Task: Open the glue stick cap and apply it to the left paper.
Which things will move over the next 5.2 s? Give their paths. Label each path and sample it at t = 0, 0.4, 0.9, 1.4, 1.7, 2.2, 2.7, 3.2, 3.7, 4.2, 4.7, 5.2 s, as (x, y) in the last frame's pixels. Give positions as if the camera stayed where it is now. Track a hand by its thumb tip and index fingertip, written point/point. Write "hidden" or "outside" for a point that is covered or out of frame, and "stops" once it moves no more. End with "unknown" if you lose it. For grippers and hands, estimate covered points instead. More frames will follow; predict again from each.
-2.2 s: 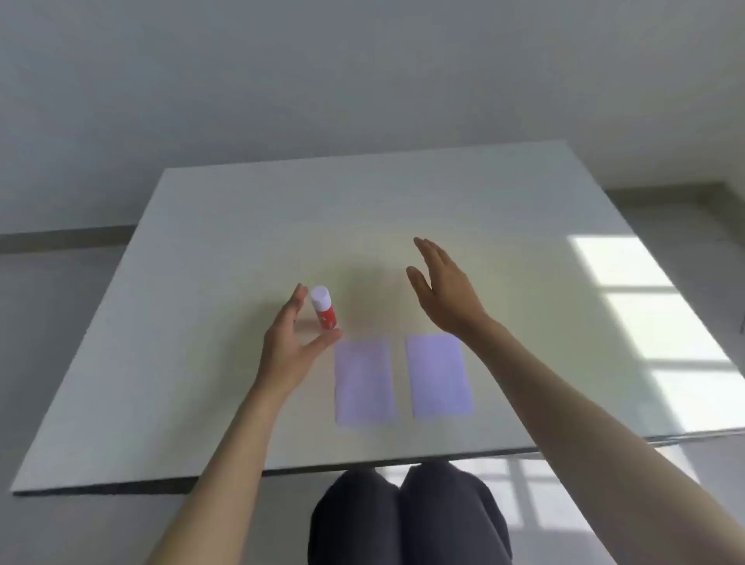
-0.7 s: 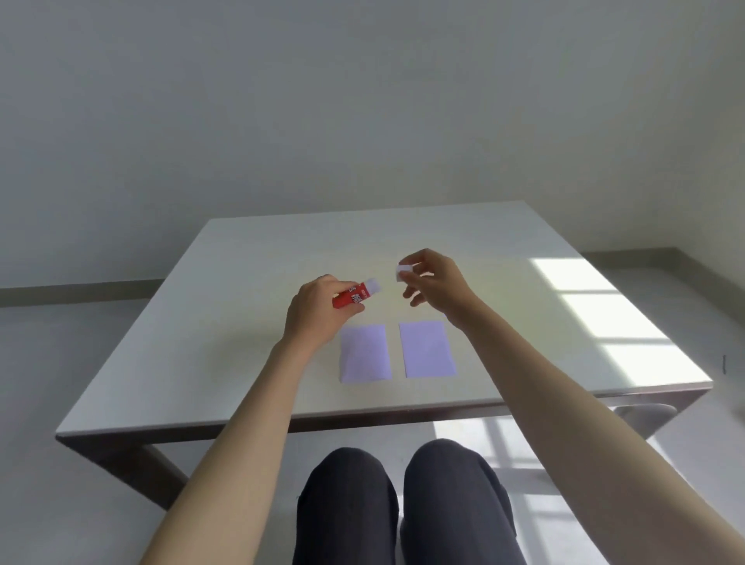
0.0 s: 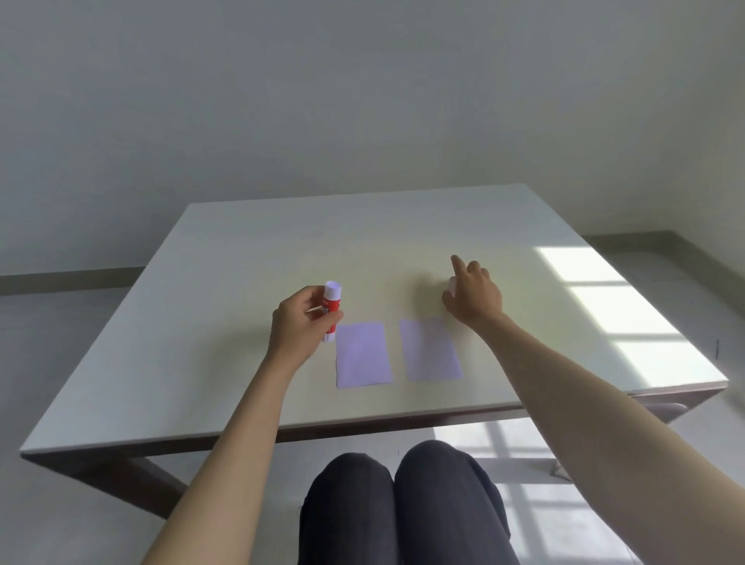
red glue stick: (332, 309) (356, 285) (377, 279) (373, 279) (373, 284) (369, 284) (376, 291) (410, 289) (361, 309) (378, 303) (383, 309) (391, 320)
left hand: (338, 311)/(335, 295) (359, 273)/(352, 277) (378, 266)/(371, 266) (372, 269)/(363, 269) (370, 275)/(364, 274) (368, 278)/(361, 277) (377, 285)/(371, 280) (344, 338)/(342, 306) (352, 364)/(327, 306) (352, 368)/(325, 305) (352, 372)/(332, 310) (352, 375)/(349, 324)
right hand: (454, 290)/(458, 265) (379, 295)/(375, 292) (408, 279)/(389, 314) (392, 287)/(380, 294) (395, 281)/(385, 312) (391, 293)/(381, 306) (398, 295)/(394, 326) (421, 273)/(417, 281) (353, 308)/(360, 307) (372, 303)/(380, 306) (376, 308)/(383, 309) (382, 318)/(387, 315)

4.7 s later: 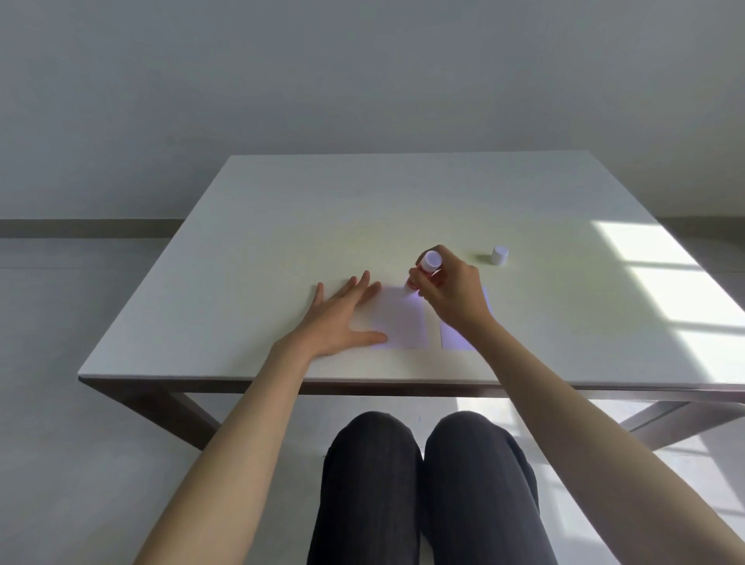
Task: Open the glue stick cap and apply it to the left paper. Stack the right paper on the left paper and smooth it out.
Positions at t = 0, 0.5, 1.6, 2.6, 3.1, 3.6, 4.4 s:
red glue stick: (424, 273) (432, 284) (429, 267) (421, 281) (363, 249) stops
lilac paper with markings on one side: (399, 318) (399, 318) (399, 318) (399, 318) (399, 318) (399, 332) (453, 302)
left hand: (385, 334)/(368, 271) (385, 337)/(385, 286) (387, 342)/(381, 287) (422, 284)/(428, 272) (364, 245)/(365, 260) (373, 265)/(352, 234) (416, 315)/(407, 306)
right hand: (416, 271)/(423, 273) (422, 281)/(427, 279) (423, 262)/(433, 270) (429, 279)/(412, 286) (432, 322)/(423, 309) (391, 405)/(397, 381) (461, 331)/(461, 330)

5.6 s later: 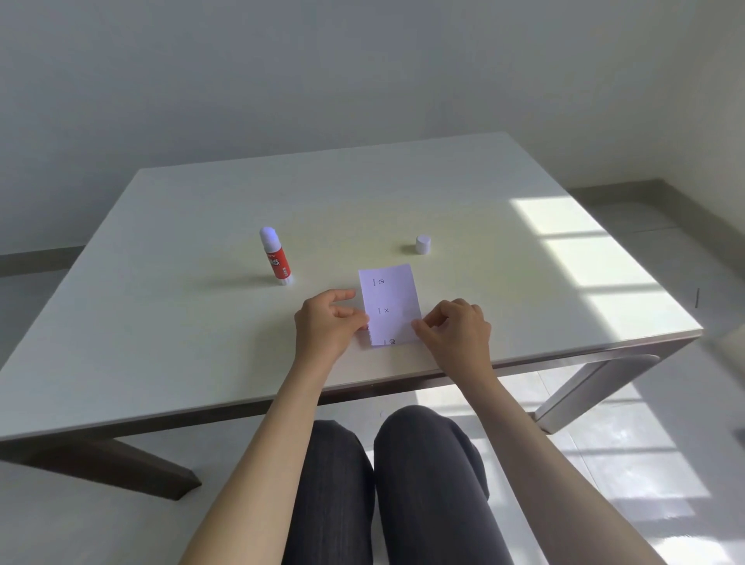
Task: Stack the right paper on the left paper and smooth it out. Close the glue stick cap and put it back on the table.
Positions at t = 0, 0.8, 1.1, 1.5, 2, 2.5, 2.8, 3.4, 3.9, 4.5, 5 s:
red glue stick: (277, 257) (277, 257) (277, 257) (277, 257) (277, 257) (277, 257) (277, 257) (277, 257) (287, 259) (300, 253) (303, 256)
lilac paper with markings on one side: (390, 305) (389, 314) (343, 316) stops
left hand: (364, 316)/(356, 294) (368, 318)/(365, 271) (340, 323)/(335, 284) (341, 338)/(330, 286) (338, 338)/(331, 286) (340, 338)/(329, 284) (340, 339)/(329, 286) (285, 291)/(275, 275) (293, 251)/(299, 263) (303, 243)/(305, 237) (303, 239)/(301, 240)
right hand: (418, 320)/(425, 330) (421, 322)/(407, 304) (383, 319)/(368, 294) (355, 316)/(349, 284) (330, 340)/(325, 300) (366, 322)/(366, 284) (367, 331)/(370, 289) (351, 312)/(361, 271) (360, 285)/(364, 265) (326, 283)/(339, 281) (321, 286)/(337, 283)

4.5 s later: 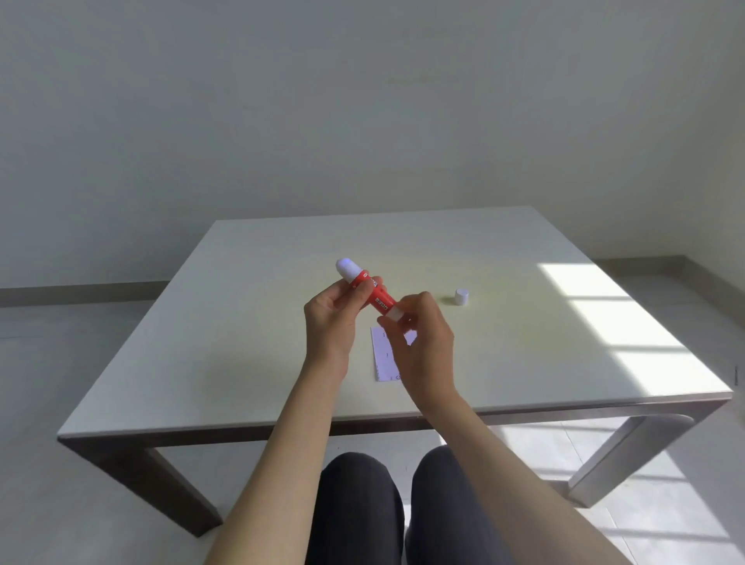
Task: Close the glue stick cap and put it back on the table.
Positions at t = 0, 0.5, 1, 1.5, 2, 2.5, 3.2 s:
red glue stick: (371, 291) (373, 294) (368, 295) (358, 304) (360, 317) (365, 328) (339, 295)
white glue stick cap: (461, 297) (461, 297) (461, 297) (461, 297) (435, 301) (385, 319) (335, 275)
left hand: (374, 283)/(378, 278) (374, 280)/(372, 281) (373, 277)/(360, 287) (376, 295)/(357, 296) (378, 313)/(367, 313) (389, 326)/(374, 318) (352, 287)/(331, 290)
right hand: (387, 318)/(399, 317) (383, 320)/(396, 318) (384, 316)/(389, 321) (371, 332)/(395, 298) (444, 301)/(438, 291) (389, 317)/(378, 314) (426, 315)/(427, 355)

